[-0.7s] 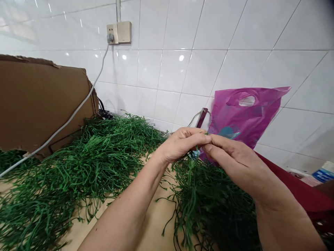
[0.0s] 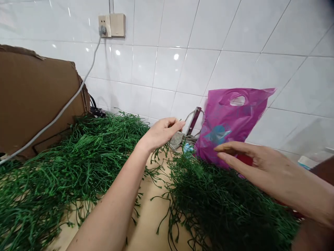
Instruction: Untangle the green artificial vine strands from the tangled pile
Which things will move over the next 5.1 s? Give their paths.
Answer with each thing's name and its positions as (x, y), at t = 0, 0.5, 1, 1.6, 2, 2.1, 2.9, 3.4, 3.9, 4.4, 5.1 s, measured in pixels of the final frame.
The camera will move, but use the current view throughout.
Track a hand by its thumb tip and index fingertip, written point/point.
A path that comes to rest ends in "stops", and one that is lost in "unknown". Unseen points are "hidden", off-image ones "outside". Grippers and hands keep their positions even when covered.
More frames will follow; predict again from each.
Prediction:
small tangle of green artificial vine strands: (163, 148) (184, 150) (184, 149) (182, 147) (185, 147) (186, 146) (191, 146) (200, 148) (186, 156) (182, 159) (180, 155)
left hand: (188, 122)/(179, 133) (197, 130)/(188, 137) (190, 131)/(187, 132) (192, 130)/(185, 131) (193, 130)/(186, 130) (193, 130)/(187, 130) (198, 130)/(197, 124) (205, 140)/(201, 141) (199, 148)/(196, 151) (210, 144)/(200, 150) (195, 139)/(190, 147)
right hand: (214, 154)/(214, 154) (192, 141)/(194, 151) (196, 137)/(196, 138) (197, 139)/(196, 142) (200, 137)/(200, 138) (200, 134)/(200, 140) (205, 139)/(203, 139) (203, 138)/(206, 139) (201, 150)/(200, 145) (207, 152)/(208, 147) (196, 144)/(196, 142)

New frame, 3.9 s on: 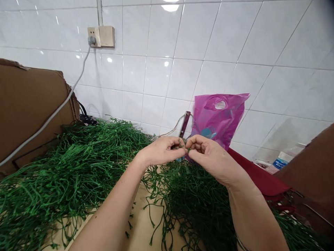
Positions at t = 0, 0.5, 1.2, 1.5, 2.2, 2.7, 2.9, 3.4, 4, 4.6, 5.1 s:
small tangle of green artificial vine strands: (175, 160) (171, 164) (170, 159) (171, 162) (176, 164) (167, 157) (170, 156) (171, 158) (169, 161) (166, 148) (180, 144)
left hand: (186, 151)/(184, 155) (194, 148)/(186, 154) (183, 143)/(179, 151) (190, 146)/(180, 154) (197, 144)/(188, 152) (188, 136)/(182, 146) (186, 136)/(181, 146) (187, 138)/(184, 147) (193, 143)/(179, 150) (164, 119)/(165, 130) (183, 127)/(181, 136)
right hand: (188, 154)/(187, 149) (193, 155)/(193, 151) (184, 147)/(184, 146) (188, 150)/(185, 150) (192, 152)/(194, 151) (207, 146)/(199, 142) (197, 139)/(192, 132) (189, 142)/(182, 135) (193, 147)/(200, 155) (203, 147)/(198, 150) (189, 139)/(188, 147)

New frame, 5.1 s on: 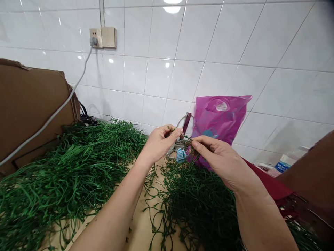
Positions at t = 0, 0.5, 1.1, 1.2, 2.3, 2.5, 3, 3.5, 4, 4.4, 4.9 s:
small tangle of green artificial vine strands: (180, 146) (181, 154) (166, 154) (169, 152) (183, 151) (183, 149) (187, 150) (177, 151) (179, 153) (173, 156) (176, 157)
left hand: (184, 129)/(182, 138) (185, 140)/(184, 144) (178, 140)/(177, 143) (179, 138)/(176, 143) (184, 147)/(183, 150) (181, 144)/(181, 147) (185, 150)/(182, 152) (182, 144)/(182, 146) (186, 148)/(184, 152) stops
right hand: (190, 141)/(189, 149) (194, 142)/(191, 141) (202, 141)/(199, 139) (196, 140)/(193, 139) (189, 143)/(184, 141) (193, 141)/(192, 135) (195, 139)/(198, 135) (189, 143)/(182, 141) (190, 145)/(187, 144) (212, 145)/(207, 144) (187, 146)/(185, 150)

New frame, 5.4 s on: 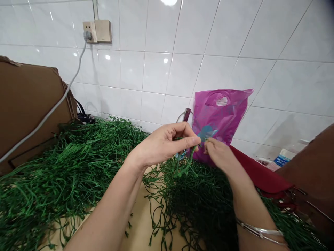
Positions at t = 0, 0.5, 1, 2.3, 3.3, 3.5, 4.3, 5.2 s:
small tangle of green artificial vine strands: (187, 159) (175, 150) (174, 150) (177, 152) (186, 145) (181, 144) (197, 149) (163, 143)
left hand: (200, 139)/(194, 146) (188, 138)/(184, 140) (184, 142)/(183, 141) (187, 139)/(186, 139) (189, 134)/(190, 136) (190, 136)/(190, 140) (208, 140)/(212, 143) (166, 127)/(166, 128)
right hand: (206, 143)/(207, 150) (180, 139)/(178, 135) (180, 142)/(179, 141) (187, 138)/(185, 142) (205, 136)/(199, 140) (183, 140)/(179, 139) (199, 149)/(199, 156) (164, 147)/(172, 162)

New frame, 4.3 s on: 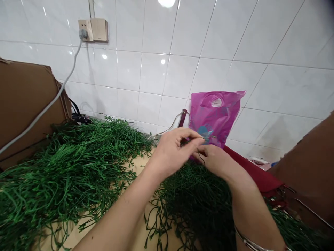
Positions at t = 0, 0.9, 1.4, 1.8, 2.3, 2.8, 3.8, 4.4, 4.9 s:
small tangle of green artificial vine strands: (192, 150) (159, 144) (163, 149) (184, 144) (184, 138) (188, 141) (185, 143) stops
left hand: (203, 141)/(206, 144) (162, 129)/(162, 129) (160, 122)/(162, 121) (174, 119)/(172, 127) (178, 131)/(179, 138) (185, 137)/(184, 136) (187, 148)/(185, 150) (185, 143)/(186, 143) (184, 145)/(184, 146)
right hand: (194, 150)/(194, 157) (160, 149)/(167, 164) (170, 170)/(165, 160) (184, 138)/(183, 141) (192, 140)/(193, 137) (198, 133)/(196, 134) (197, 138)/(193, 139) (186, 142)/(182, 143) (188, 143)/(186, 143)

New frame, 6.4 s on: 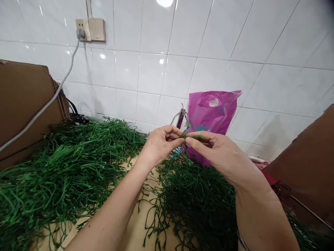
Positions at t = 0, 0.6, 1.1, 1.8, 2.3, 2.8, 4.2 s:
small tangle of green artificial vine strands: (185, 138) (186, 141) (188, 158) (169, 220) (171, 221) (159, 229) (150, 225)
left hand: (185, 141)/(184, 138) (186, 144)/(184, 140) (188, 159)/(189, 160) (166, 215)/(171, 214) (167, 214)/(171, 221) (162, 219)/(159, 225) (151, 225)/(151, 224)
right hand: (184, 137)/(182, 140) (190, 141)/(186, 143) (192, 158)/(193, 158) (167, 215)/(175, 221) (175, 217)/(179, 219) (198, 195)/(201, 201) (149, 227)/(154, 225)

